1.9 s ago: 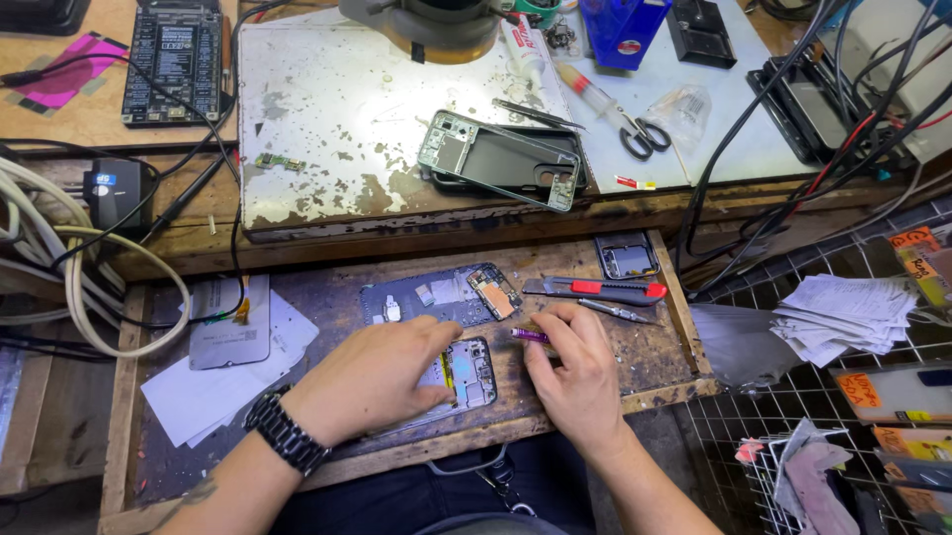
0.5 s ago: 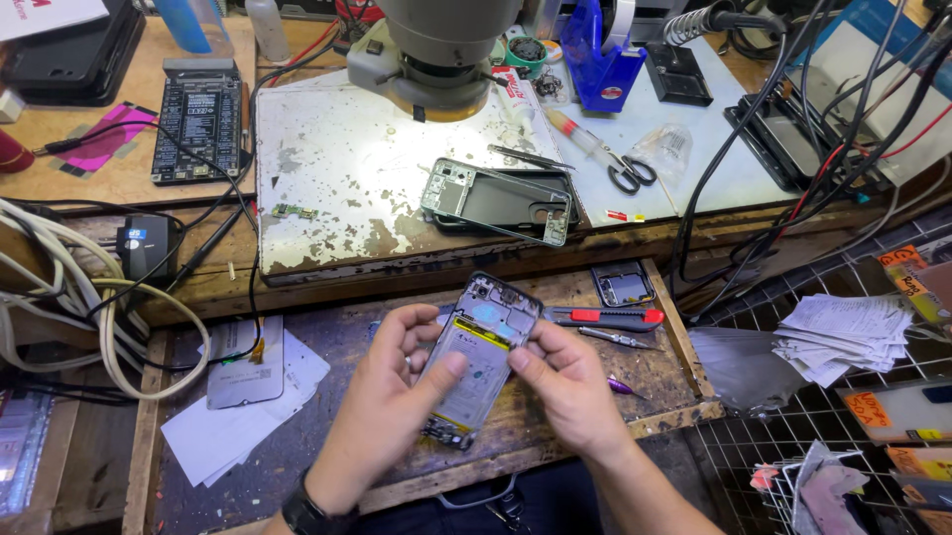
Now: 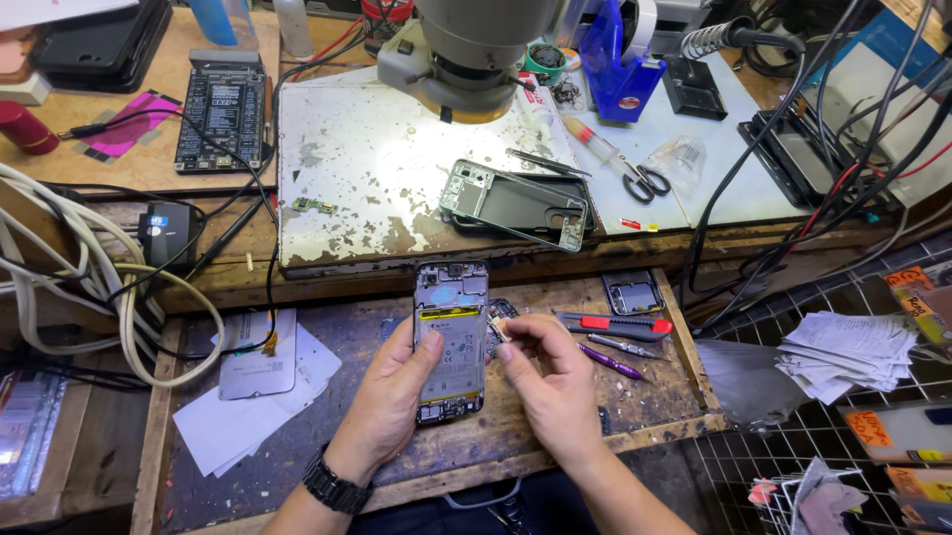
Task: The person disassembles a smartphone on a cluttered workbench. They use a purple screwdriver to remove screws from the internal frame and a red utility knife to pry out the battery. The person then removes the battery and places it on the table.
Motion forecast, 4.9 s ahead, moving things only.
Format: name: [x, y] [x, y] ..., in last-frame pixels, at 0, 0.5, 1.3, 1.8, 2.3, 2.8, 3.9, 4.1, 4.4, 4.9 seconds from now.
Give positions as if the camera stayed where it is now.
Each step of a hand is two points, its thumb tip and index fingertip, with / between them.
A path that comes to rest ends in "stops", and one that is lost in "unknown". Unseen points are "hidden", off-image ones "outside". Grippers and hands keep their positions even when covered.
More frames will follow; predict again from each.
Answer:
opened smartphone chassis: [449, 342] [453, 344] [442, 357] [438, 351] [436, 350] [428, 346] [419, 345] [421, 343] [423, 340] [408, 343]
phone battery with yellow edge: [449, 357] [453, 360] [444, 372] [440, 367] [438, 367] [431, 360] [423, 360] [425, 358] [427, 355] [413, 357]
left hand: [435, 333]/[460, 313] [444, 349]/[464, 314] [407, 336]/[450, 310] [408, 339]/[450, 310] [397, 332]/[458, 322] [382, 324]/[454, 321] [375, 326]/[444, 319] [377, 323]/[444, 313] [382, 320]/[448, 314] [349, 317]/[432, 300]
right hand: [504, 349]/[506, 325] [487, 332]/[490, 327] [479, 336]/[480, 325] [471, 336]/[474, 333] [467, 332]/[471, 339] [479, 334]/[477, 329] [458, 343]/[460, 347] [460, 341]/[461, 342] [464, 341]/[467, 341] [575, 353]/[576, 336]

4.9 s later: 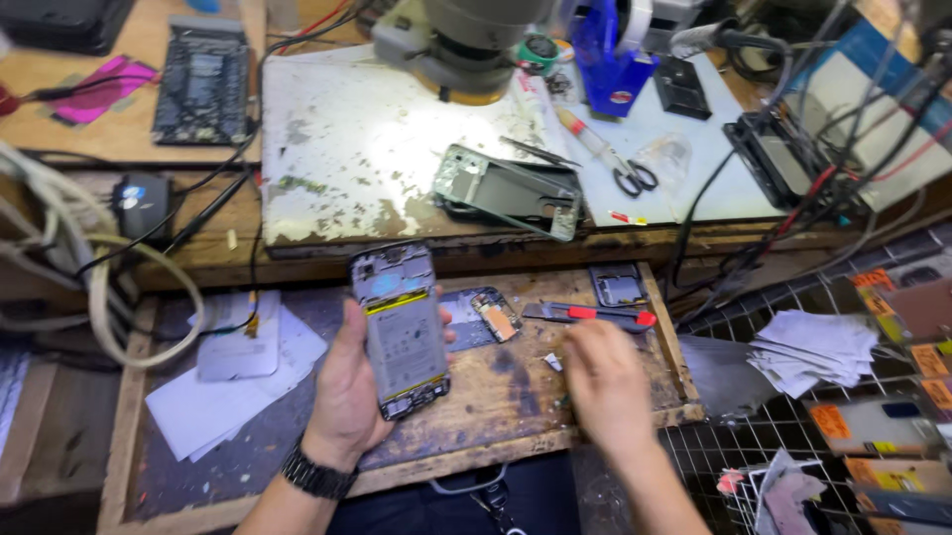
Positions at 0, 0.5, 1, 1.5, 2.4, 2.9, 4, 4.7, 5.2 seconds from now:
phone battery with yellow edge: [406, 345] [398, 339] [394, 333] [394, 333] [396, 335] [396, 334] [392, 336] [407, 352] [368, 349]
red and black utility knife: [597, 315] [597, 315] [576, 298] [459, 389] [459, 388] [459, 392] [506, 433] [465, 417] [523, 370]
left hand: [342, 302]/[426, 287] [323, 294]/[420, 281] [316, 291]/[415, 278] [321, 293]/[410, 276] [328, 299]/[413, 278] [328, 299]/[412, 278] [318, 293]/[415, 280] [367, 305]/[413, 295] [320, 308]/[420, 284]
right hand: [565, 345]/[567, 328] [594, 346]/[596, 327] [582, 313]/[584, 293] [477, 420]/[463, 370] [466, 410]/[468, 353] [463, 414]/[469, 359] [489, 404]/[466, 363] [452, 415]/[446, 359] [516, 374]/[512, 320]

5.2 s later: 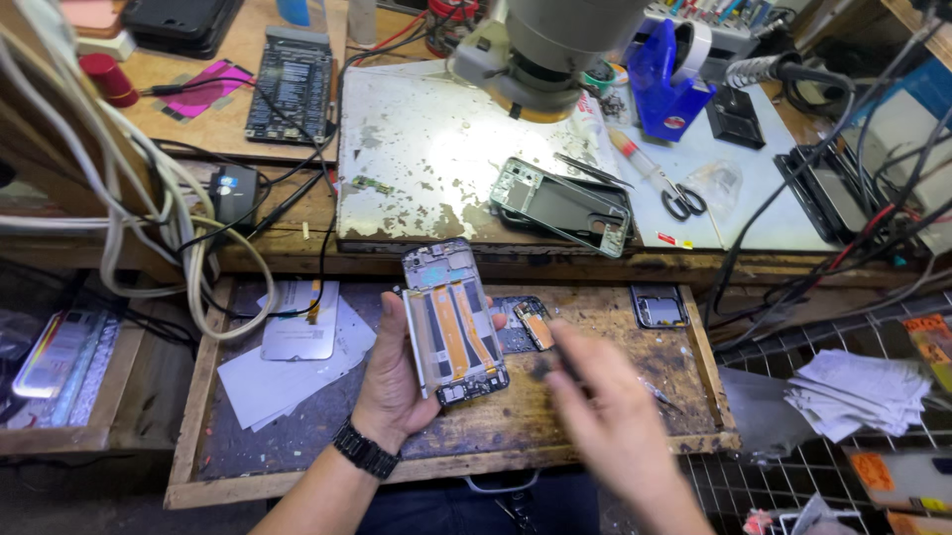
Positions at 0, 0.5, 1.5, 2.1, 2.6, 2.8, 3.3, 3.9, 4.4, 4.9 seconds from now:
opened smartphone chassis: [455, 321] [460, 326] [438, 307] [433, 330] [441, 333] [440, 333] [442, 338] [426, 325] [421, 391] [458, 401]
phone battery with yellow edge: [421, 342] [440, 353] [477, 375] [533, 411] [512, 416] [513, 415] [510, 416] [509, 418] [518, 409] [537, 414]
red and black utility knife: [573, 372] [678, 393] stops
left hand: [384, 299]/[471, 286] [404, 308]/[472, 293] [455, 348]/[450, 294] [363, 287]/[456, 289] [373, 287]/[466, 296] [372, 285]/[465, 295] [373, 288]/[468, 294] [366, 271]/[439, 275] [422, 387]/[444, 357] [453, 397]/[476, 356]
right hand: [558, 379]/[558, 327] [588, 372]/[588, 350] [505, 383]/[502, 367] [558, 400]/[550, 382] [527, 397]/[525, 380] [527, 398]/[528, 376] [526, 401]/[528, 380] [521, 411]/[524, 388] [526, 400]/[530, 378] [547, 433]/[561, 394]

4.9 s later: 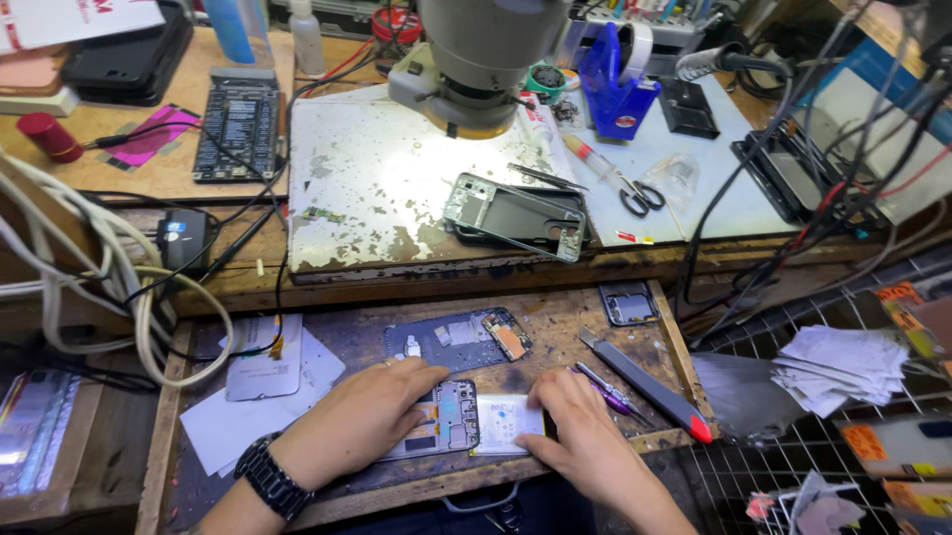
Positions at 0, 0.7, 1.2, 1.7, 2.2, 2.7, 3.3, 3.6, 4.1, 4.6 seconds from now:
phone battery with yellow edge: [510, 424] [571, 357] [533, 374] [490, 376] [495, 377] [494, 388] [493, 388] [471, 394] [403, 324] [393, 326]
left hand: [422, 416]/[441, 373] [435, 409]/[445, 373] [466, 419]/[473, 380] [443, 376]/[449, 364] [432, 369]/[449, 365] [442, 373]/[459, 371] [459, 388]/[463, 373] [441, 381]/[441, 363] [383, 301]/[386, 287] [369, 306]/[373, 291]
right hand: [522, 442]/[533, 401] [591, 361]/[587, 360] [554, 390]/[555, 377] [482, 427]/[502, 394] [480, 418]/[523, 375] [488, 412]/[522, 378] [480, 426]/[524, 376] [481, 452]/[524, 396] [521, 422]/[548, 382] [525, 420]/[542, 387]

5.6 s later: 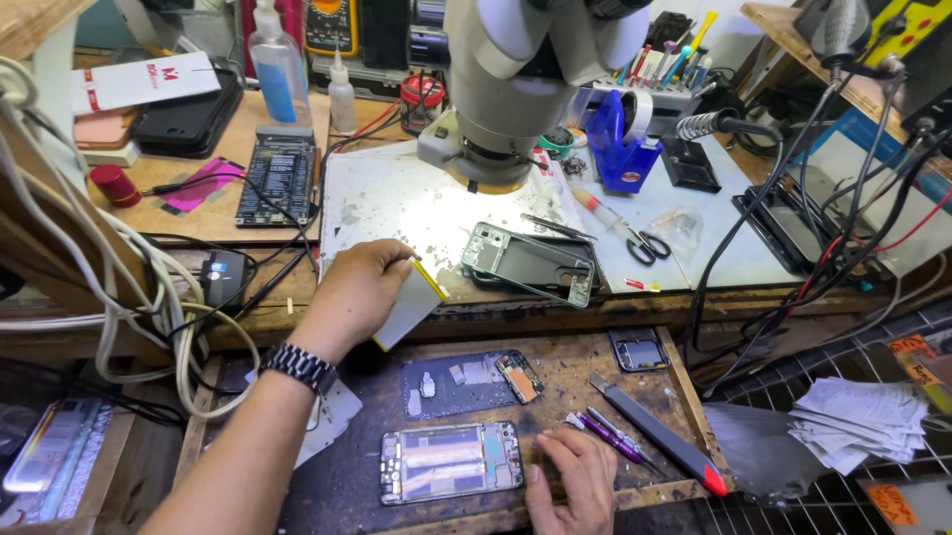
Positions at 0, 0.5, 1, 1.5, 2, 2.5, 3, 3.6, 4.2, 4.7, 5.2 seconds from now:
opened smartphone chassis: [451, 462] [451, 462] [451, 462] [451, 462] [447, 454] [454, 452] [486, 434] [494, 433] stops
phone battery with yellow edge: [408, 303] [416, 300] [407, 299] [407, 296] [380, 368] [361, 431] [379, 440] [388, 432] [379, 436] stops
dark phone back panel: [466, 383] [466, 383] [466, 383] [466, 383] [466, 383] [481, 376] [507, 365] [511, 366] stops
small black cover with copper patch: [519, 377] [519, 377] [519, 377] [519, 377] [519, 377] [533, 375] [560, 367] stops
left hand: [410, 264]/[411, 260] [426, 286]/[406, 288] [418, 322]/[416, 288] [420, 323]/[413, 287] [398, 400]/[381, 361] [374, 467]/[365, 417] [392, 473]/[393, 427] [410, 466]/[406, 416] [343, 462]/[328, 431] [343, 462]/[327, 430] [340, 465]/[321, 435]
right hand: [533, 464]/[544, 434] [528, 464]/[541, 435] [524, 466]/[535, 437] [516, 467]/[525, 435] [476, 474]/[483, 416] [491, 464]/[496, 409] [523, 446]/[527, 395] [529, 446]/[533, 398] [528, 447]/[534, 400] [529, 442]/[538, 402] [535, 443]/[543, 405]

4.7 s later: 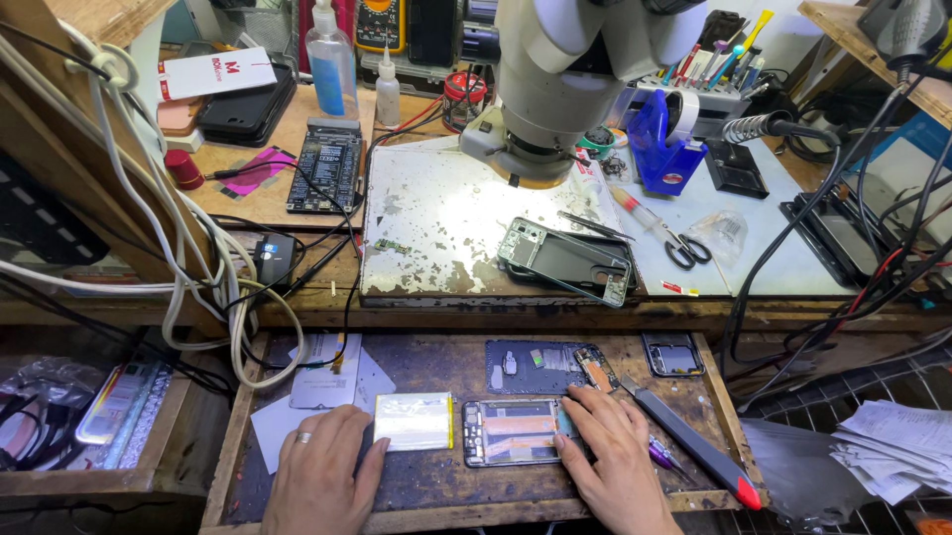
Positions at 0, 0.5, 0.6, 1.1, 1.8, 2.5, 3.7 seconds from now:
phone battery with yellow edge: [414, 421] [414, 421] [414, 421] [414, 421] [414, 421] [423, 436] [371, 397]
left hand: [380, 447]/[366, 416] [376, 450]/[360, 420] [367, 449]/[350, 424] [327, 437]/[302, 414] [329, 440]/[312, 422] [422, 480]/[416, 426] [372, 380]/[388, 365]
right hand: [561, 442]/[571, 403] [568, 442]/[576, 406] [569, 443]/[578, 408] [577, 446]/[585, 412] [593, 445]/[599, 415] [582, 448]/[587, 420] [578, 440]/[582, 415]

